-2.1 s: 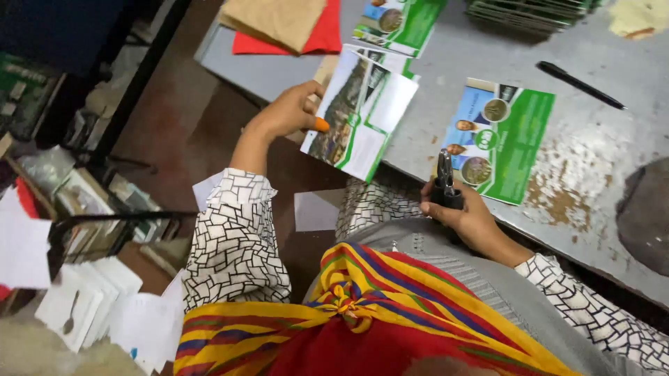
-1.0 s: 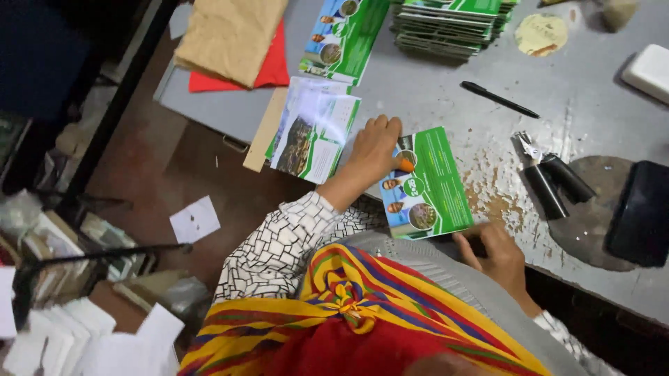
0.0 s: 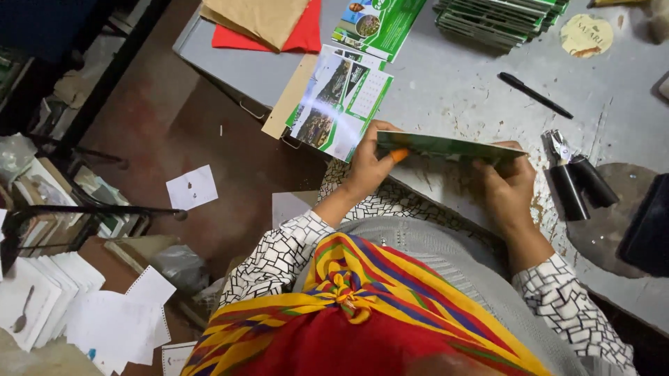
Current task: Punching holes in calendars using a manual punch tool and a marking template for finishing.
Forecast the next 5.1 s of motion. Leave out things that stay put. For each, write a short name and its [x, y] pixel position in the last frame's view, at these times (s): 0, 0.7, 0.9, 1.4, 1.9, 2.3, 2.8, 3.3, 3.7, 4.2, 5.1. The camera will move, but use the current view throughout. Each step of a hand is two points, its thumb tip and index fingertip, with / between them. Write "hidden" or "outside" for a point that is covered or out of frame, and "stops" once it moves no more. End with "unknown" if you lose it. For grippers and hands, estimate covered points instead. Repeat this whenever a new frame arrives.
black-handled hole punch: [573, 178] [573, 178] [573, 178] [573, 178] [565, 163] [362, 189] [311, 198] stops
green 2026 calendar sheet set: [450, 148] [450, 144] [434, 145] [404, 150] [331, 135] [267, 140] [255, 139] [256, 140] [258, 141] [251, 142] [264, 143]
left hand: [405, 150]/[394, 136] [408, 165]/[405, 154] [398, 184]/[369, 184] [388, 186]/[384, 165] [331, 178]/[317, 158] [282, 186]/[269, 172] [276, 186]/[262, 174] [278, 182]/[263, 169] [280, 186]/[264, 173] [273, 182]/[254, 169] [285, 189]/[270, 177]
right hand: [473, 165]/[483, 156] [464, 160]/[482, 140] [459, 158]/[466, 136] [474, 140]/[482, 130] [540, 174]/[562, 180] [364, 225]/[358, 203] [305, 221]/[308, 204] stops

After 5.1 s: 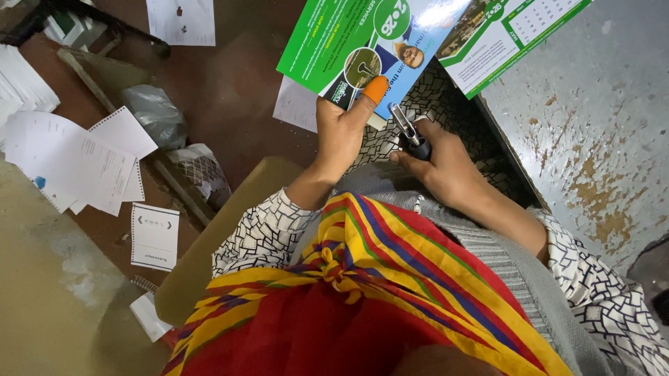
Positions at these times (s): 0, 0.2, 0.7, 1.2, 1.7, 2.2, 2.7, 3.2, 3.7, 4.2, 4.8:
black-handled hole punch: [412, 136] [412, 135] [409, 134] [585, 95] [576, 113] [516, 117] [443, 141] [420, 138] [418, 137] [495, 136] [488, 156]
green 2026 calendar sheet set: [384, 21] [383, 21] [384, 21] [389, 40] [423, 69] [382, 71] [327, 55] [327, 58] [330, 61] [291, 43] [316, 44]
left hand: [375, 102]/[361, 76] [380, 94]/[363, 64] [382, 90]/[368, 59] [362, 94]/[364, 82] [363, 123]/[374, 95] [425, 149]/[428, 104] [386, 115]/[376, 86] [389, 123]/[384, 98] [388, 116]/[373, 83] [350, 91]/[343, 62] [378, 93]/[366, 65]
right hand: [398, 159]/[407, 144] [398, 155]/[405, 143] [392, 153]/[402, 147] [513, 108]/[536, 85] [520, 137]/[512, 100] [469, 139]/[462, 105] [415, 168]/[426, 156] [404, 158]/[412, 149] [399, 159]/[406, 148] [508, 117]/[468, 119] [473, 146]/[453, 142]

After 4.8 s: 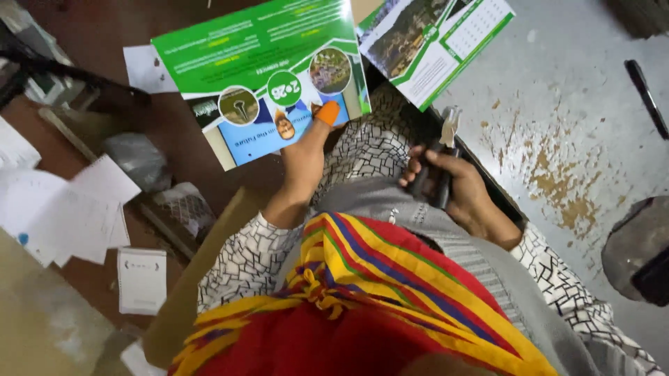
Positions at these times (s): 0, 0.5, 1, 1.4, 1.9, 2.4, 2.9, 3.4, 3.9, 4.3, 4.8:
black-handled hole punch: [440, 159] [394, 152] [378, 147] [376, 146] [375, 145] [375, 145] [373, 143] [536, 155] outside stops
green 2026 calendar sheet set: [270, 77] [280, 80] [286, 84] [286, 84] [287, 84] [286, 85] [285, 84] [259, 83] [437, 79] [437, 33] [447, 32]
left hand: [333, 115]/[318, 90] [344, 123]/[333, 102] [339, 130]/[336, 114] [344, 127]/[341, 110] [347, 130]/[345, 108] [346, 132]/[339, 110] [341, 129]/[331, 110] [342, 132]/[332, 97] [375, 80]/[400, 47] [385, 20]/outside [400, 11]/outside
right hand: [428, 151]/[411, 151] [380, 174]/[389, 163] [363, 166]/[373, 155] [360, 166]/[375, 155] [362, 165]/[376, 157] [357, 165]/[370, 159] [358, 164]/[369, 160] [500, 168]/[525, 153] [633, 176]/outside [486, 125]/[503, 78] [464, 124]/[482, 67]

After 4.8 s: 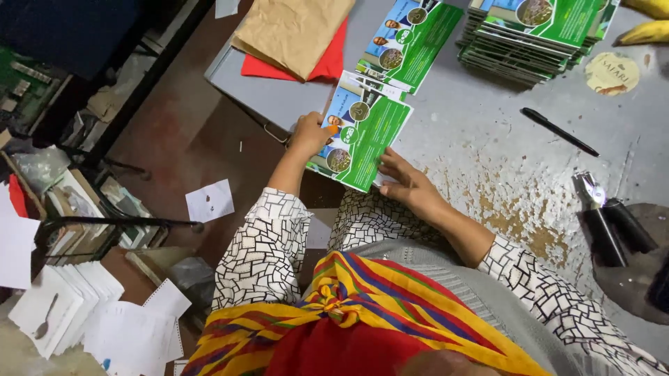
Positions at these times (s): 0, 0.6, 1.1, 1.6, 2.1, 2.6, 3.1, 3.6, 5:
green 2026 calendar sheet set: [359, 136] [422, 117] [471, 157] [470, 157] [468, 156] [473, 161] [459, 158] [457, 166] [496, 113]
left hand: [331, 130]/[323, 122] [402, 160]/[390, 129] [409, 157]/[404, 143] [415, 161]/[420, 141] [416, 156]/[415, 150] [423, 170]/[424, 157] [416, 148]/[413, 126] [415, 154]/[400, 157] [442, 102]/[436, 93]
right hand: [377, 193]/[384, 152] [446, 148]/[467, 135] [495, 165]/[519, 151] [493, 162]/[517, 154] [483, 165]/[509, 161] [484, 169]/[510, 162] [492, 176]/[492, 154] [492, 187]/[497, 176] [566, 135]/[574, 119]

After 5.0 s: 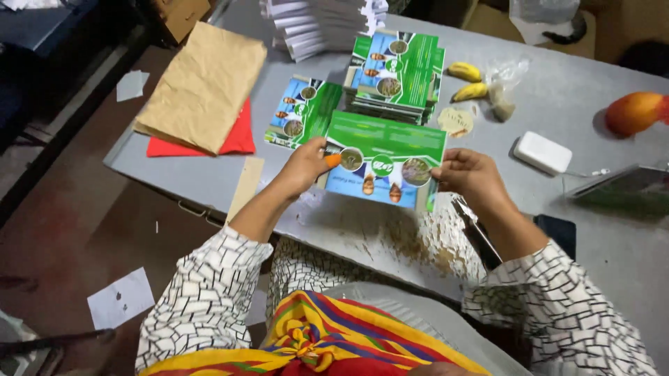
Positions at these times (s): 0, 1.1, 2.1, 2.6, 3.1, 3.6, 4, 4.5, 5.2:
green 2026 calendar sheet set: [383, 162] [398, 62] [391, 78] stops
green 2026 calendar sheet set: [304, 112] [304, 112] [304, 112] [309, 112] [295, 117] [344, 155] [348, 187] [357, 191] [359, 211]
left hand: [341, 159]/[335, 152] [349, 63]/[352, 58] [281, 102]/[266, 99] [287, 115]/[278, 116] [273, 135]/[272, 127] [278, 179]/[247, 161] [306, 200]/[296, 190] [315, 203]/[309, 195] [303, 200]/[316, 191]
right hand: [434, 172]/[436, 159] [438, 69]/[445, 61] [329, 160]/[318, 146] [324, 160]/[311, 144] [326, 162]/[333, 136] [365, 168]/[372, 154] [361, 192]/[369, 177] [358, 194]/[374, 183] [361, 222]/[361, 207]

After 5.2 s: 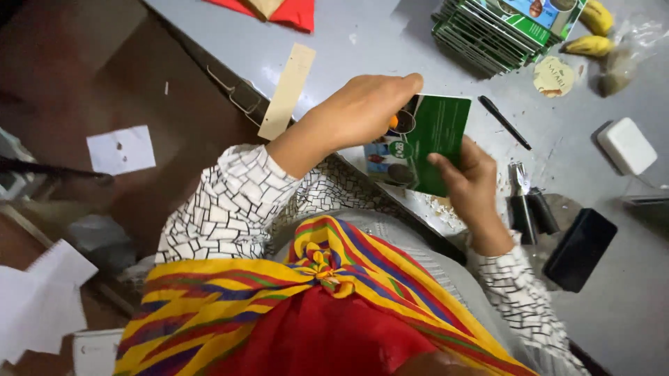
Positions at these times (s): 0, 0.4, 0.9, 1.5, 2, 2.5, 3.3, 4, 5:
green 2026 calendar sheet set: [416, 144] [423, 150] [431, 132] [419, 142] [424, 139] [422, 140] [429, 139] [435, 142] [440, 146]
calendar page with tree photo: hidden hidden hidden hidden hidden hidden [384, 97] [366, 94] [366, 94]
left hand: [374, 110]/[397, 104] [384, 163]/[391, 161] [377, 145]/[375, 128] [391, 152]/[399, 149] [384, 143]/[390, 131] [384, 143]/[387, 135] [351, 100]/[356, 101] [393, 142]/[397, 136] [396, 154]/[396, 143]
right hand: [431, 157]/[436, 140] [443, 172]/[447, 162] [429, 165]/[441, 157] [441, 179]/[448, 167] [438, 173]/[443, 162] [434, 165]/[438, 153] [442, 170]/[441, 152] [448, 175]/[453, 164] [449, 177]/[453, 167]

